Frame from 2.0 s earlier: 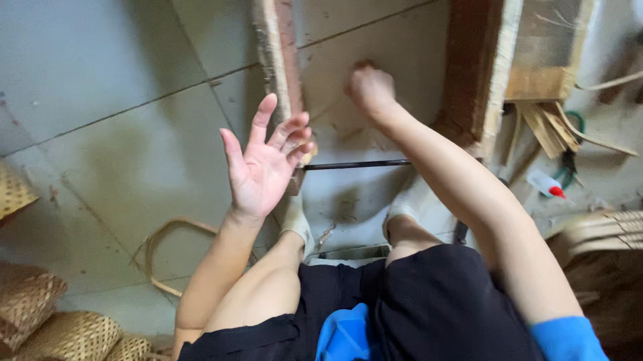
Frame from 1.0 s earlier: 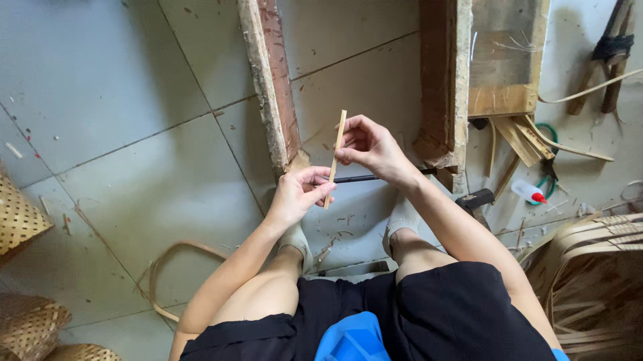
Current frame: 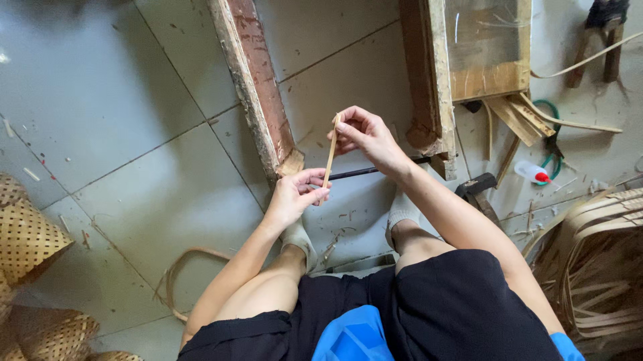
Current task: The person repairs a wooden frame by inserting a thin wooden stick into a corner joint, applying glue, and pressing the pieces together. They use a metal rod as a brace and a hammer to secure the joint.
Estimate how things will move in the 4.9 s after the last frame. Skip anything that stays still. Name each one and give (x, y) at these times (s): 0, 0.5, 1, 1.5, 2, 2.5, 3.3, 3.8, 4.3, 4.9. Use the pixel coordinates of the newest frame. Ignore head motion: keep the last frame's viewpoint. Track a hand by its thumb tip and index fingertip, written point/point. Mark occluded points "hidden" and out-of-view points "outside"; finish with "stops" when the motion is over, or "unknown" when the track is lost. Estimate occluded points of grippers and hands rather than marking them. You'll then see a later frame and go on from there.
thin bamboo stick: (331, 156) (331, 165) (329, 161) (322, 163) (310, 180) (291, 143) (304, 172) (296, 164) (299, 184) hidden
left hand: (325, 191)/(328, 173) (328, 195)/(335, 178) (326, 196)/(331, 173) (276, 178)/(278, 162) (307, 194)/(309, 186) (272, 172)/(273, 160) (305, 185)/(302, 172) (292, 186)/(291, 179) (282, 210)/(289, 204) (283, 199)/(285, 189)
right hand: (340, 123)/(336, 124) (341, 122)/(337, 123) (342, 123)/(333, 123) (336, 149)/(335, 140) (319, 170)/(316, 162) (328, 174)/(316, 178) (315, 184)/(313, 179) (333, 180)/(317, 171) (320, 179)/(319, 174) (311, 201)/(304, 177)

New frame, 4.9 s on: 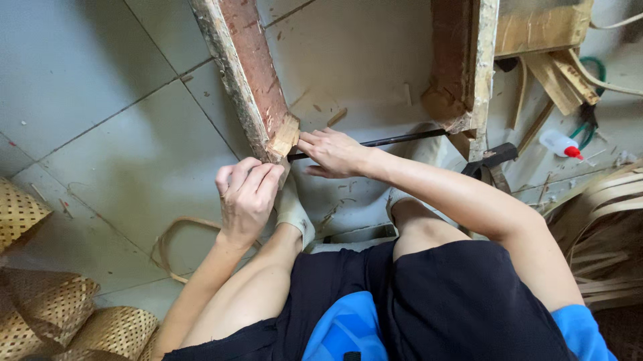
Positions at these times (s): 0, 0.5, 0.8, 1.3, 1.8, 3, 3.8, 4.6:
left hand: (276, 180)/(278, 168) (271, 179)/(273, 166) (291, 188)/(272, 166) (277, 190)/(273, 167) (279, 191)/(273, 169) stops
right hand: (310, 173)/(300, 145) (305, 168)/(303, 150) (304, 165)/(304, 147) (305, 161)/(304, 152) (308, 158)/(304, 145) (318, 163)/(299, 138) (315, 164)/(297, 137) (313, 166)/(295, 135)

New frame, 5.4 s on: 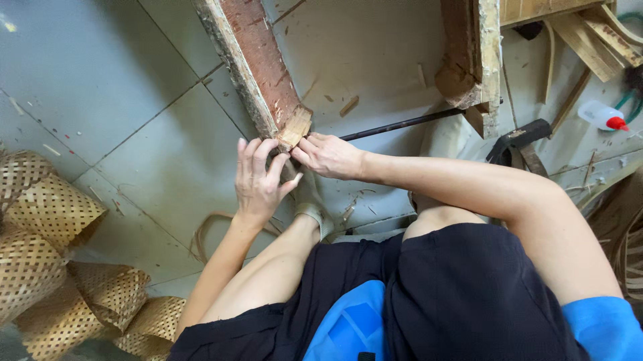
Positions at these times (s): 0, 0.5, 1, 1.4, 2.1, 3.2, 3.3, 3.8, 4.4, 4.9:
glue bottle with red cap: (602, 115) (602, 115) (602, 115) (602, 115) outside (337, 161) (336, 161) (334, 159) (330, 162) (328, 163)
right hand: (306, 163)/(294, 149) (309, 164)/(297, 151) (345, 155)/(327, 141) outside outside (351, 173)/(336, 150) (350, 174)/(335, 151) (351, 173)/(332, 148) (348, 176)/(329, 152) (346, 172)/(327, 155)

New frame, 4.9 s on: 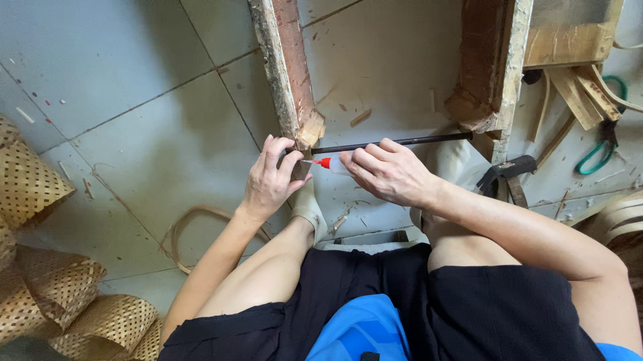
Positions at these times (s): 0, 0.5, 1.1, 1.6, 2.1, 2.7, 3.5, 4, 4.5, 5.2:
glue bottle with red cap: (342, 163) (342, 163) (342, 165) (472, 127) (563, 109) (553, 108) stops
small wood chip: (361, 117) (361, 117) (361, 117) (361, 117) (361, 117) (361, 117) (325, 127) (326, 126) (326, 128) (325, 132)
right hand: (356, 174)/(343, 156) (358, 175)/(343, 155) (359, 176)/(343, 157) (467, 146)/(484, 119) (545, 120)/(571, 109) (436, 148)/(411, 125) (335, 126)/(328, 121) (332, 125)/(329, 123) (332, 131)/(331, 124) (328, 130)/(330, 130)

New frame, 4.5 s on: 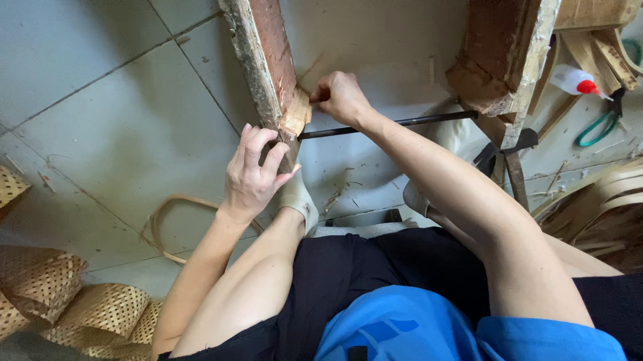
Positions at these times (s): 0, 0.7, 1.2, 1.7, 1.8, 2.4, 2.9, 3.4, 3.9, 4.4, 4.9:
left hand: (295, 164)/(283, 145) (293, 166)/(283, 144) (295, 165)/(284, 144) (294, 167)/(283, 144) (291, 169)/(284, 144) (293, 167)/(284, 143) (294, 168)/(284, 145) (293, 167)/(284, 144) (295, 168)/(286, 145) (279, 156)/(286, 148) (286, 167)/(286, 150)
right hand: (318, 107)/(316, 98) (313, 106)/(315, 106) (309, 104)/(316, 107) (324, 101)/(326, 100) (325, 104)/(329, 99) (313, 104)/(316, 103) stops

